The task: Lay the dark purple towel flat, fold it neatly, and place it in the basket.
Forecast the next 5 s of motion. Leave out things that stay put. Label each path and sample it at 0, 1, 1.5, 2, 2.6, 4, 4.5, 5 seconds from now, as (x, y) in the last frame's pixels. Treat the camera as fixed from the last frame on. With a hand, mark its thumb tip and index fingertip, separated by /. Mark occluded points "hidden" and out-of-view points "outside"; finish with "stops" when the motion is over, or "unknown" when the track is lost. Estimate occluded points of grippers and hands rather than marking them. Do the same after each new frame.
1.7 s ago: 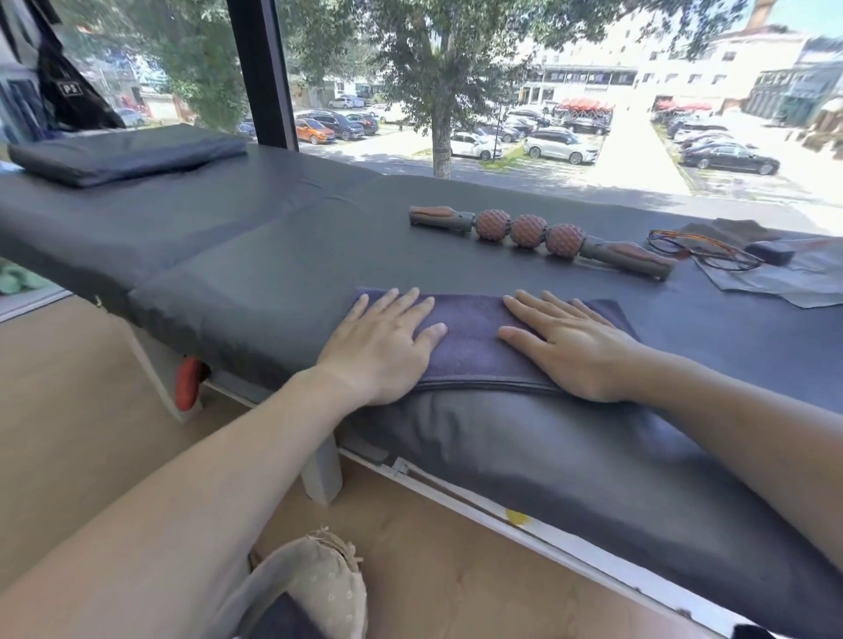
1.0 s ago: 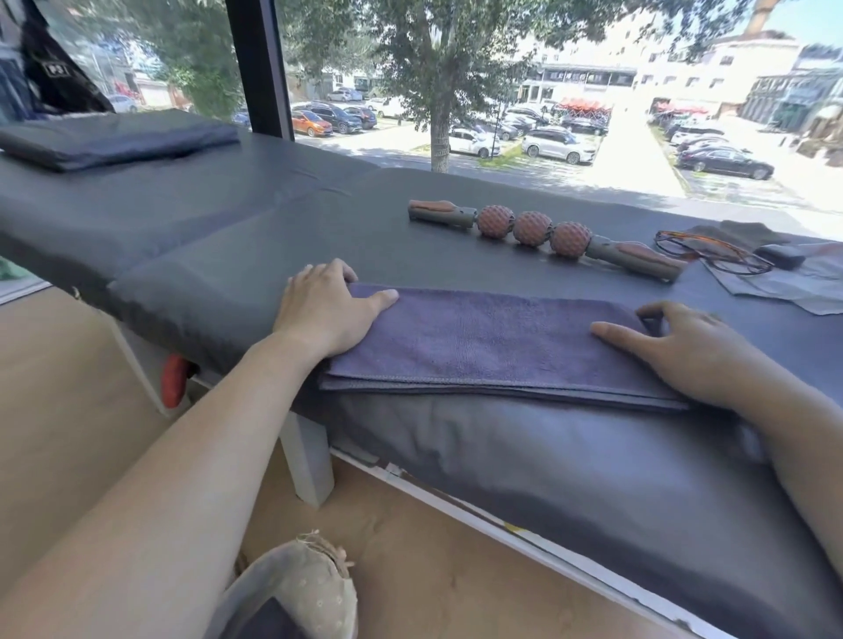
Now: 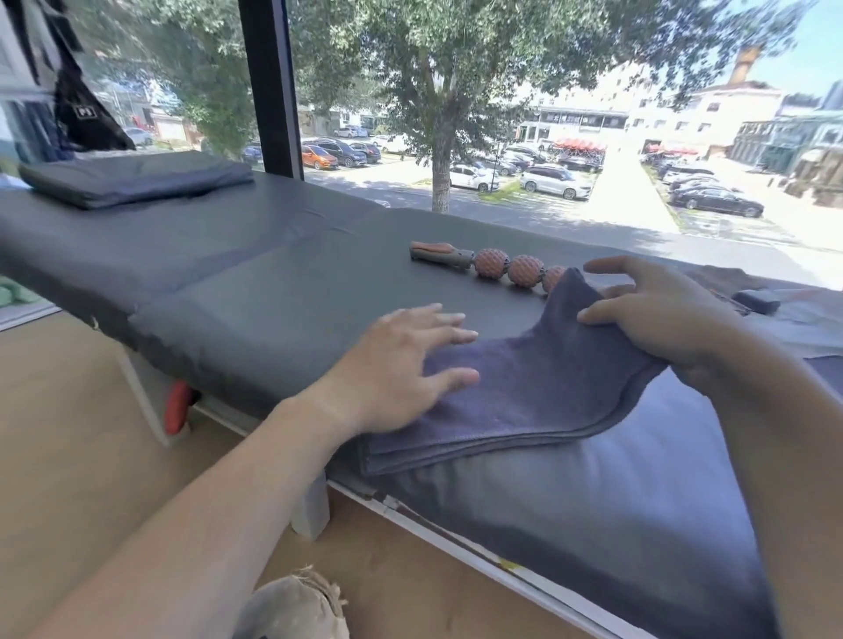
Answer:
dark purple towel: (516, 389) (420, 400) (433, 400) (445, 400) (462, 406) (450, 376) (448, 389) (453, 341)
left hand: (481, 374)/(480, 334) (380, 331)/(371, 318) (418, 360)/(412, 330) (424, 360)/(402, 325) (438, 323)/(445, 326) (398, 356)/(390, 350) (410, 362)/(386, 372) (421, 371)/(419, 311)
right hand: (579, 313)/(579, 270) (411, 357)/(405, 299) (420, 432)/(437, 335) (449, 371)/(504, 397) (492, 362)/(487, 331) (505, 375)/(507, 360) (502, 357)/(509, 377) (484, 383)/(479, 322)

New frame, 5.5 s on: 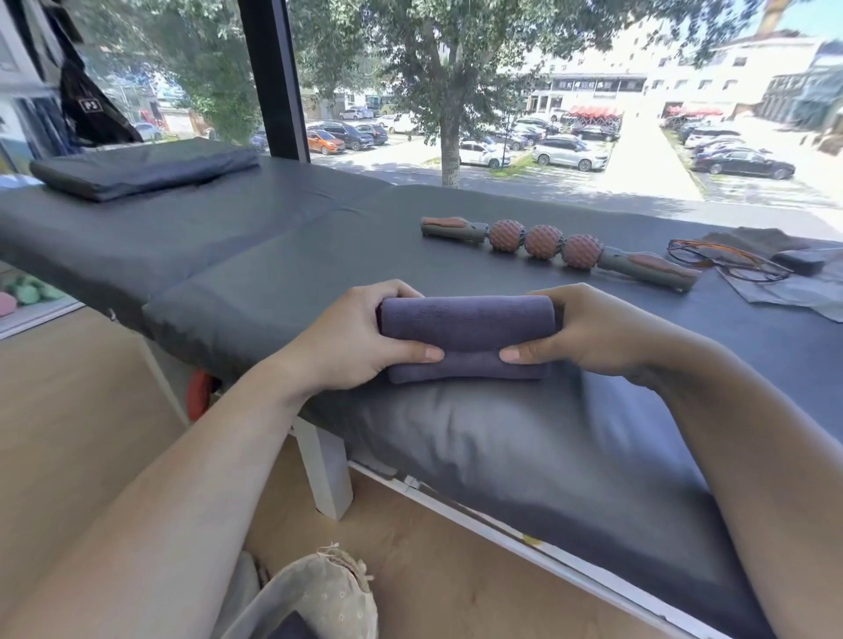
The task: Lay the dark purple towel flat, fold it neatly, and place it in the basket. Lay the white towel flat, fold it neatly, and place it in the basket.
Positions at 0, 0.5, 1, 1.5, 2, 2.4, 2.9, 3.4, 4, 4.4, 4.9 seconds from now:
dark purple towel: (468, 336) (480, 328) (455, 340) (204, 438) (161, 610) (223, 619) (302, 617) (302, 626) (306, 627) outside outside
left hand: (440, 358)/(428, 321) (480, 353)/(461, 267) (478, 366)/(468, 330) (285, 377)/(293, 365) (226, 520)/(211, 516) (218, 522)/(201, 497) (228, 513)/(216, 495) (232, 516)/(221, 500) (230, 508)/(223, 495) (132, 517)/(141, 495) (95, 556)/(94, 532)
right hand: (507, 363)/(496, 336) (487, 355)/(484, 276) (482, 303)/(482, 249) (286, 439)/(288, 387) (242, 578)/(244, 568) (269, 604)/(271, 591) (339, 599)/(347, 595) (339, 596)/(344, 595) outside/(336, 586) (222, 605)/(213, 604) (176, 580)/(173, 593)

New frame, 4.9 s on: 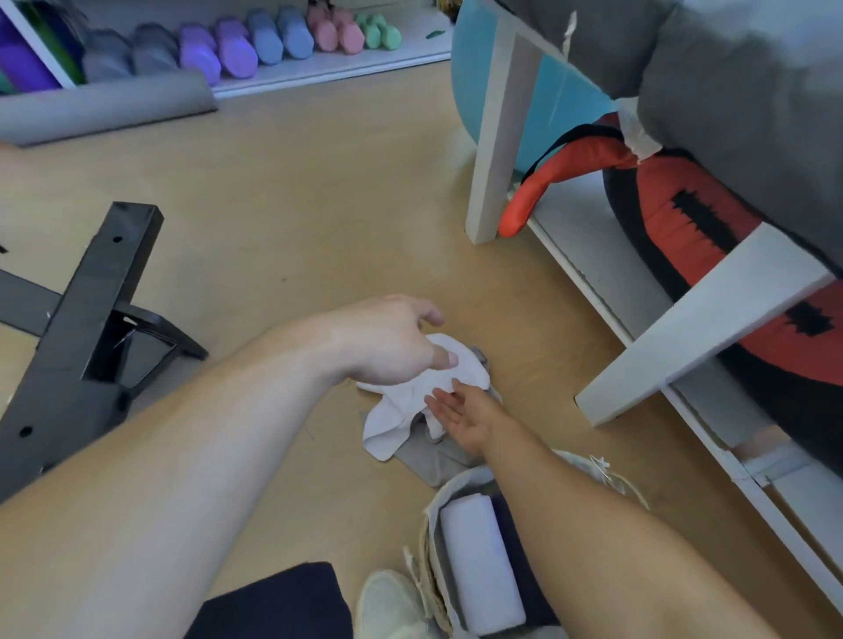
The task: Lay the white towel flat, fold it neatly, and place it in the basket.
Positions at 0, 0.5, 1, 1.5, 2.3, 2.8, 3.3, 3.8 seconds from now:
white towel: (408, 395) (447, 377) hidden hidden outside outside outside hidden
left hand: (460, 350)/(449, 316) (461, 253)/(495, 248) unknown
right hand: (450, 384)/(442, 392) (473, 319)/(473, 338) unknown

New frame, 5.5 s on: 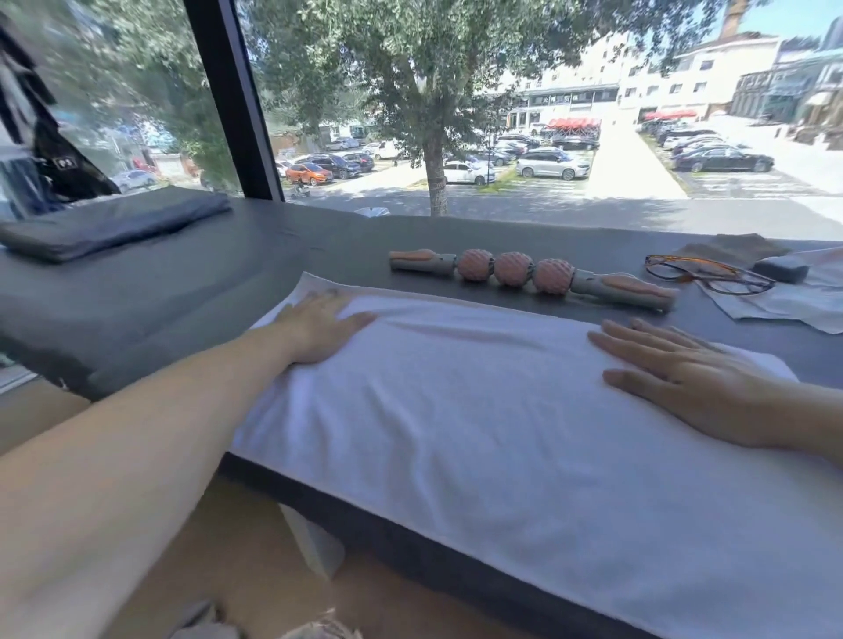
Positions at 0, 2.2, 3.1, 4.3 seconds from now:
white towel: (514, 435) (503, 481) (381, 452) (355, 454)
left hand: (379, 316)/(353, 297) (398, 420)/(461, 441) (194, 464)/(225, 482) (201, 450)/(199, 452)
right hand: (619, 369)/(591, 333) (544, 185)/(536, 180) (327, 308)/(328, 310) (314, 287)/(331, 286)

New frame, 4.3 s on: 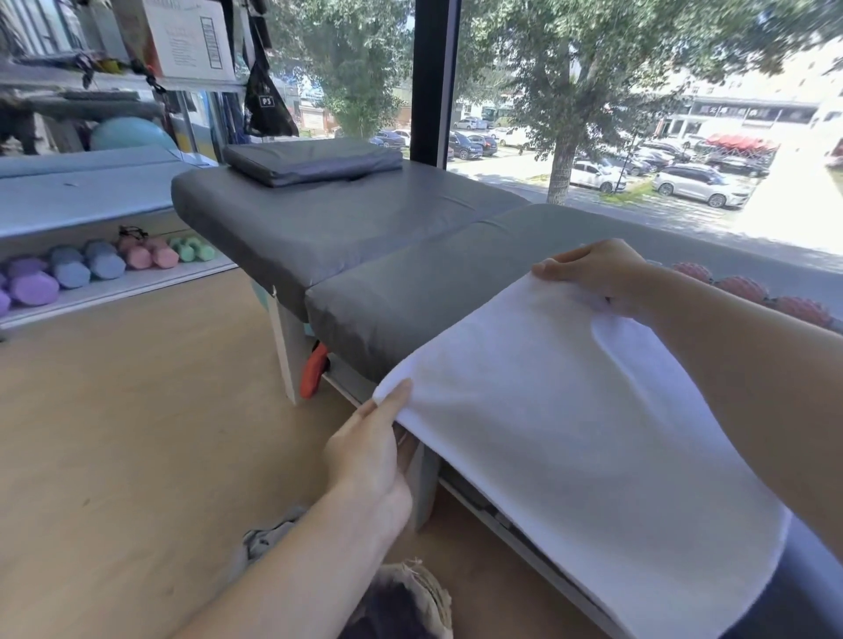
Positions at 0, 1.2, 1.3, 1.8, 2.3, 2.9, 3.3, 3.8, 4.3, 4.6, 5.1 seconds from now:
white towel: (586, 441) (773, 506) (756, 476) (795, 453) (812, 473) outside outside outside outside (772, 438) (739, 426)
left hand: (418, 386)/(407, 386) (496, 306)/(498, 312) (495, 295)/(500, 301) (548, 295)/(553, 289) (654, 344)/(623, 312) (733, 382)/(712, 337) (686, 565)/(694, 448) (546, 443)/(575, 430) (593, 342)/(587, 367) (564, 344)/(558, 353) (559, 328)/(549, 339)
right hand: (528, 262)/(538, 265) (765, 364)/(777, 362) (751, 328)/(772, 332) (821, 348)/(829, 346) (713, 357)/(702, 344) (739, 348)/(736, 303) (803, 560)/(729, 431) outside outside outside outside

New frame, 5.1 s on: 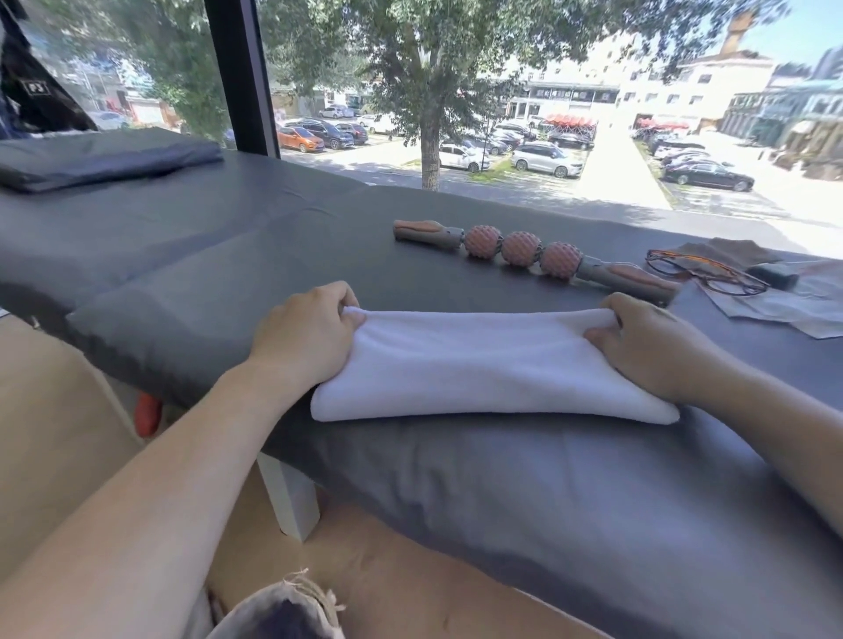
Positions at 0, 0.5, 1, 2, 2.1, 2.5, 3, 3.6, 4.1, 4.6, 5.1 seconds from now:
white towel: (485, 365) (484, 367) (477, 350) (429, 391) (423, 386) (433, 379) (481, 386) (494, 384) (540, 370) (434, 384) (415, 379)
left hand: (357, 306)/(350, 318) (375, 304)/(349, 325) (357, 305)/(355, 294) (306, 301)/(313, 310) (296, 296)/(304, 304) (301, 280)/(314, 288) (388, 282)/(387, 259) (546, 363)/(531, 305) (555, 419)/(541, 353) (354, 299)/(372, 306) (390, 326)/(365, 300)
right hand: (589, 326)/(599, 327) (574, 337)/(613, 339) (592, 307)/(576, 301) (568, 284)/(562, 318) (539, 308)/(539, 328) (541, 332)/(532, 293) (574, 341)/(574, 358) (565, 362)/(562, 315) (627, 291)/(597, 282) (417, 282)/(417, 255) (432, 270)/(413, 240)

